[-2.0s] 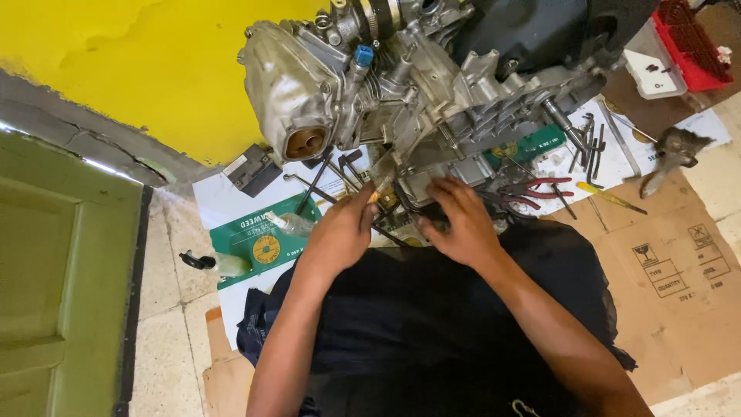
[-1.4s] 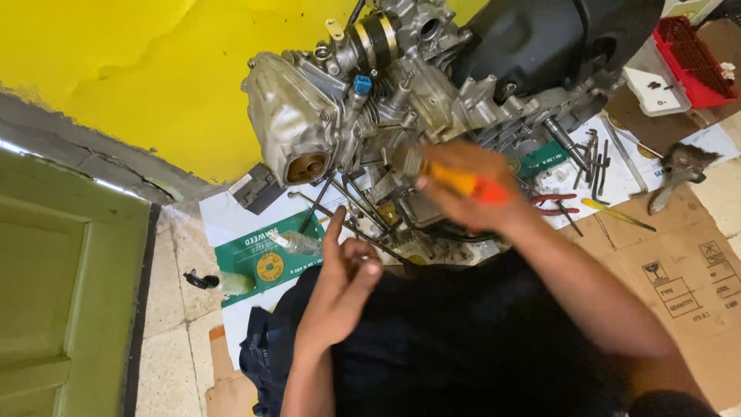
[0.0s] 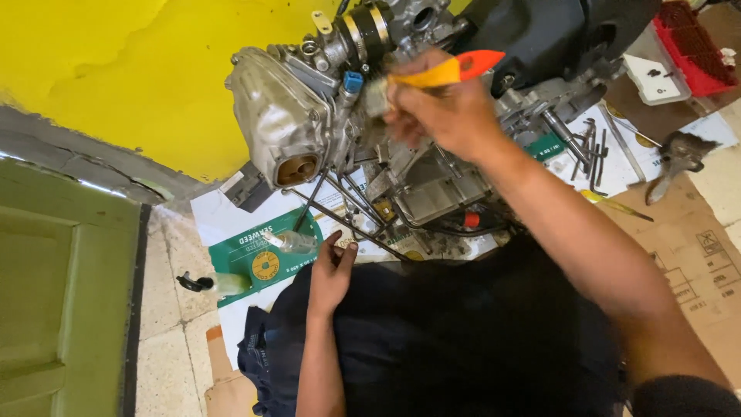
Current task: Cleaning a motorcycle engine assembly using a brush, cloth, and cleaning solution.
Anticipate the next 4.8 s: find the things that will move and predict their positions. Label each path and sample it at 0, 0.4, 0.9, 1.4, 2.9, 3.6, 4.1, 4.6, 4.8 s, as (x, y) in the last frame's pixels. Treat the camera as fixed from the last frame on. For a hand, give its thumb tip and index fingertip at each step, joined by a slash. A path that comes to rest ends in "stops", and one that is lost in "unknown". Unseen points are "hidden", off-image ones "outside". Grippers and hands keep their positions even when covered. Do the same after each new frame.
paintbrush with yellow and red handle: (428, 78) (429, 91) (408, 92) (431, 95) hidden (278, 38) (272, 45) (337, 44) (298, 27)
right hand: (390, 95)/(393, 86) (389, 100)/(396, 96) (379, 91)/(388, 92) (386, 99)/(397, 104) unknown

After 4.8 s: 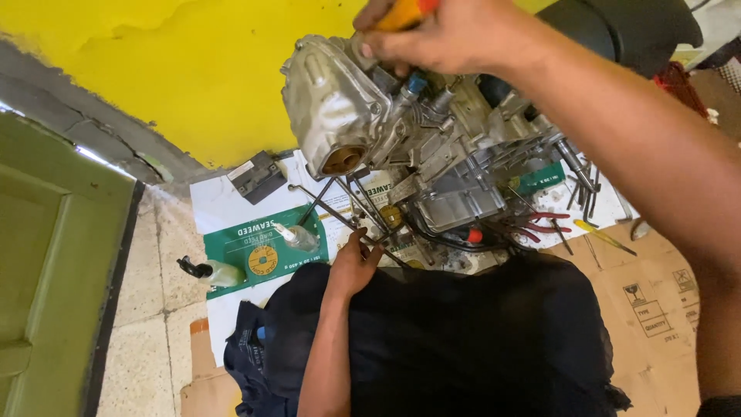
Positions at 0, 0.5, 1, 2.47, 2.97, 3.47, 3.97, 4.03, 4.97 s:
paintbrush with yellow and red handle: (394, 19) (388, 58) (374, 24) (416, 32) (414, 61) (449, 47) (491, 31) (471, 63) (442, 94)
right hand: (374, 56)/(373, 49) (381, 87)/(387, 87) (367, 59)/(396, 73) (371, 58)/(379, 63) (400, 92)/(397, 72) unknown

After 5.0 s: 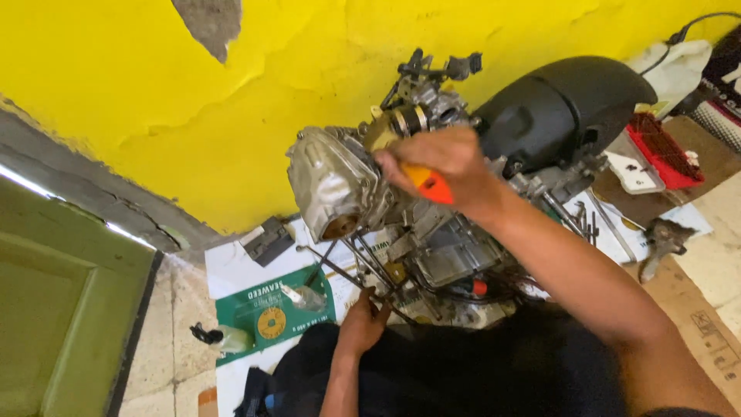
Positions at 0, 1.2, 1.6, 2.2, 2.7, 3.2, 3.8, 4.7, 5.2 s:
paintbrush with yellow and red handle: (411, 171) (420, 135) (436, 110) (425, 85) (349, 54) (356, 57) (359, 57) (386, 33) (374, 41)
left hand: (390, 304)/(377, 286) (392, 301)/(379, 286) (391, 300)/(378, 285) (392, 295)/(382, 280) (392, 293)/(380, 282) (393, 293)/(382, 280) stops
right hand: (390, 149)/(400, 166) (393, 129)/(399, 133) (406, 117)/(404, 119) (390, 89)/(396, 98) (337, 69)/(355, 81) (342, 65)/(367, 72) (343, 59)/(363, 73) (364, 35)/(377, 50) (355, 51)/(370, 72)

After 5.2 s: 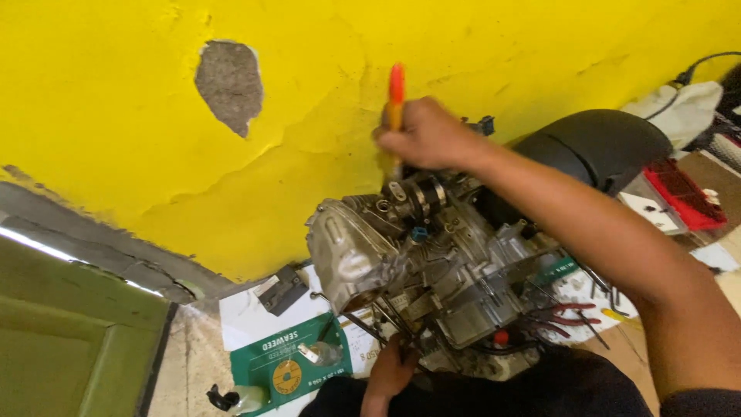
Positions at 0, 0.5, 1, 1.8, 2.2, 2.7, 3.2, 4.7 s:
paintbrush with yellow and red handle: (395, 125) (364, 141) (346, 162) (359, 149) (372, 144) (375, 144) (488, 229) (484, 276)
right hand: (377, 135)/(391, 153) (348, 149)/(365, 159) (330, 181)/(366, 195) (338, 153)/(371, 160) (356, 153)/(379, 165) (366, 154)/(381, 161) (468, 236)/(465, 230) (461, 270)/(467, 273)

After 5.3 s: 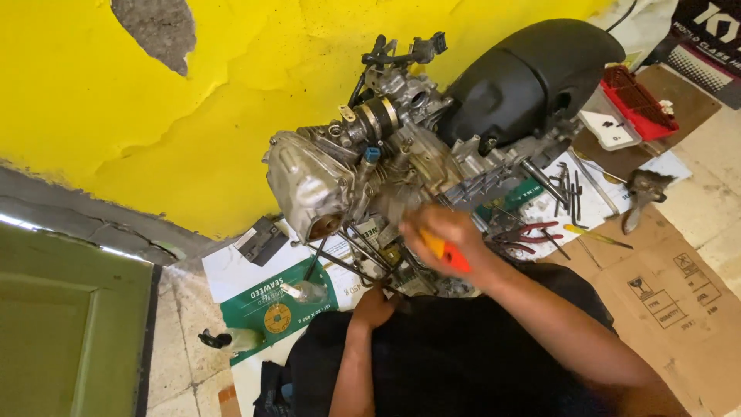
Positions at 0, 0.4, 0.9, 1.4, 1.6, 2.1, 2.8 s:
paintbrush with yellow and red handle: (431, 241) (364, 286) (358, 291) stops
left hand: (400, 292)/(390, 286) (424, 338)/(415, 331) (415, 327)/(406, 327) (413, 350)/(404, 351) (406, 362)/(400, 365) (409, 356)/(403, 355) (418, 328)/(408, 313)
right hand: (401, 230)/(403, 229) (376, 295)/(360, 286) (440, 284)/(441, 273) (464, 288)/(464, 283) (508, 264)/(515, 260) (485, 275)/(482, 260) (508, 248)/(510, 233)

